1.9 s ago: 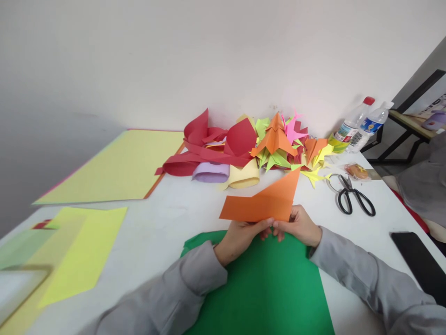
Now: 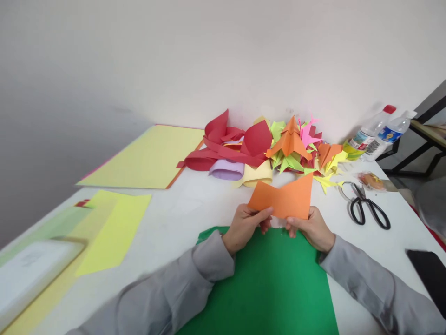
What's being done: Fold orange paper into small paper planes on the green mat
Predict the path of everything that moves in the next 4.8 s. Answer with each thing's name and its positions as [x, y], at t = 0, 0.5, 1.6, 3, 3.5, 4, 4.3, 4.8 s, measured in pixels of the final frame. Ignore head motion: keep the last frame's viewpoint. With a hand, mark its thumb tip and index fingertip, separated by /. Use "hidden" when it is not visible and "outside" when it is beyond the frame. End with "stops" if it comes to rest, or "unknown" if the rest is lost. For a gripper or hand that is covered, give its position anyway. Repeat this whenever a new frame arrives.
left hand: [274, 209]/[269, 223] [271, 199]/[268, 218] [272, 208]/[267, 215] [266, 198]/[259, 210] [256, 190]/[263, 209] [278, 212]/[275, 221] [282, 211]/[280, 218] [286, 222]/[281, 223]
right hand: [288, 220]/[288, 226] [288, 217]/[292, 226] [290, 214]/[295, 221] [292, 211]/[297, 220] [293, 211]/[297, 219] [301, 207]/[297, 217] [284, 218]/[283, 222] [283, 218]/[286, 228]

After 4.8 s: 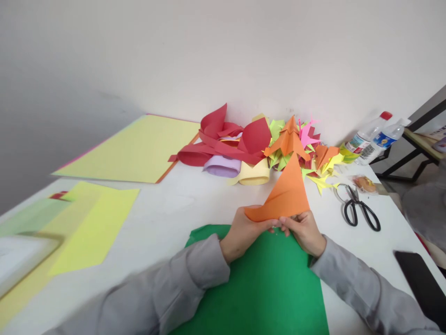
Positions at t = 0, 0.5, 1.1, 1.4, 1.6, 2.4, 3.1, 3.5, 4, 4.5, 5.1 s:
folded orange paper sheet: [285, 197] [285, 196] [282, 195] [282, 195] [282, 195] [280, 195] [280, 193] [288, 199] [285, 195] [283, 193] [277, 186]
left hand: [283, 222]/[277, 223] [280, 217]/[274, 221] [278, 217]/[271, 221] [277, 217]/[270, 222] [277, 218]/[270, 223] [277, 216]/[269, 217] [276, 216]/[270, 216] [283, 225]/[278, 222] [277, 218]/[270, 220] [276, 216]/[265, 219] [271, 212]/[262, 214]
right hand: [280, 218]/[282, 228] [286, 210]/[283, 228] [294, 203]/[287, 224] [295, 203]/[290, 221] [302, 199]/[291, 221] [299, 202]/[298, 216] [291, 210]/[291, 216] [280, 221]/[282, 226] [287, 215]/[294, 219] [297, 209]/[308, 217] [306, 201]/[307, 212]

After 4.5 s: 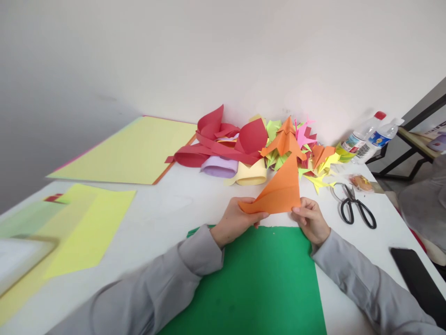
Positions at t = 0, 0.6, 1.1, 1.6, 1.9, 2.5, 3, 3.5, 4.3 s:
folded orange paper sheet: [279, 193] [273, 186] [286, 200] [288, 198] [289, 197] [293, 193] [294, 192] [295, 191] [286, 198]
left hand: [272, 215]/[262, 218] [267, 211]/[259, 214] [280, 225]/[275, 221] [277, 221]/[273, 216] [277, 220]/[275, 211] [269, 213]/[266, 209] [269, 211]/[259, 210] [268, 207]/[260, 207] [277, 214]/[273, 225]
right hand: [293, 208]/[304, 215] [302, 200]/[304, 210] [277, 222]/[281, 228] [280, 219]/[285, 226] [282, 217]/[287, 225] [288, 209]/[295, 218] [290, 208]/[296, 215] [291, 206]/[296, 214] [278, 215]/[279, 224]

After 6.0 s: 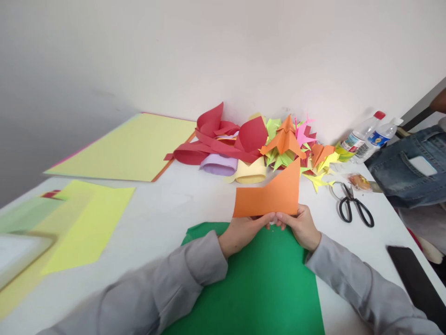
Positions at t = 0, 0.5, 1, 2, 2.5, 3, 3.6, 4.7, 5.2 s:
folded orange paper sheet: [275, 196] [281, 190] [283, 190] [280, 201] [269, 190] [269, 190] [272, 193] [273, 205] [271, 202]
left hand: [276, 213]/[267, 227] [266, 204]/[258, 213] [257, 195]/[254, 207] [272, 214]/[267, 220] [261, 197]/[260, 213] [264, 201]/[262, 214] [260, 211]/[270, 216] [268, 222]/[274, 223] [263, 215]/[270, 217]
right hand: [276, 215]/[277, 220] [283, 208]/[287, 215] [285, 208]/[289, 214] [277, 217]/[277, 226] [282, 208]/[282, 220] [283, 208]/[281, 219] [286, 207]/[286, 220] [278, 224]/[272, 221] [282, 218]/[275, 216]

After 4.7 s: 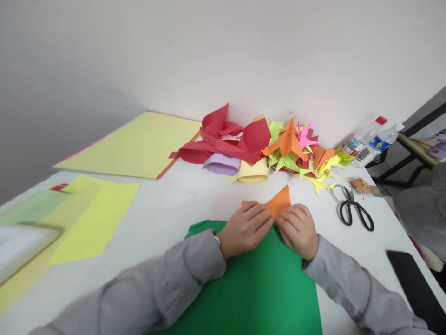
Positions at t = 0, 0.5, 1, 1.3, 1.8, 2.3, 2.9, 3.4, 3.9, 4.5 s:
folded orange paper sheet: [275, 206] [273, 202] [271, 199] [270, 196] [273, 203] [277, 203] [280, 200] [284, 196] [280, 197] [268, 198]
left hand: [269, 222]/[275, 223] [265, 215]/[272, 217] [262, 210]/[269, 211] [261, 208]/[267, 210] [267, 216]/[271, 218] [268, 214]/[273, 216] [260, 204]/[266, 203] [250, 193]/[256, 194] [258, 200]/[262, 193] [265, 209]/[265, 210]
right hand: [279, 224]/[273, 221] [284, 219]/[277, 216] [291, 211]/[286, 210] [298, 207]/[294, 207] [280, 218]/[274, 216] [285, 217]/[277, 215] [296, 212]/[285, 208] [300, 209]/[290, 205] [295, 209]/[288, 207] [285, 209]/[278, 206]

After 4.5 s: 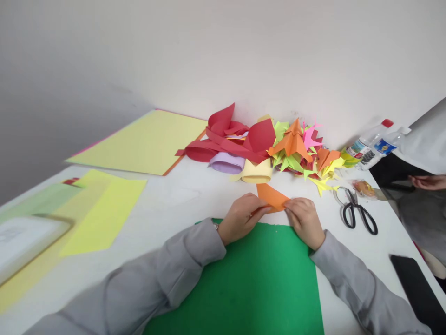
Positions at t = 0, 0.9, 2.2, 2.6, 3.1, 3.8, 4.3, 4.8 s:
folded orange paper sheet: [272, 198] [275, 202] [285, 208] [275, 201] [284, 229] [289, 199] [275, 197] [267, 192]
black-handled scissors: [355, 209] [355, 209] [355, 209] [355, 209] [352, 207] [369, 213] [358, 208] [351, 222]
left hand: [269, 208]/[269, 210] [271, 225]/[279, 226] [298, 217]/[288, 228] [289, 211]/[282, 221] [285, 213]/[285, 210] [279, 197]/[294, 197] [281, 194]/[282, 185] [271, 190]/[278, 187]
right hand: [288, 209]/[282, 206] [289, 207]/[287, 207] [310, 217]/[305, 217] [350, 211]/[359, 206] [352, 213]/[357, 209] [304, 212]/[299, 222] [354, 214]/[361, 208] [356, 224]/[338, 209]

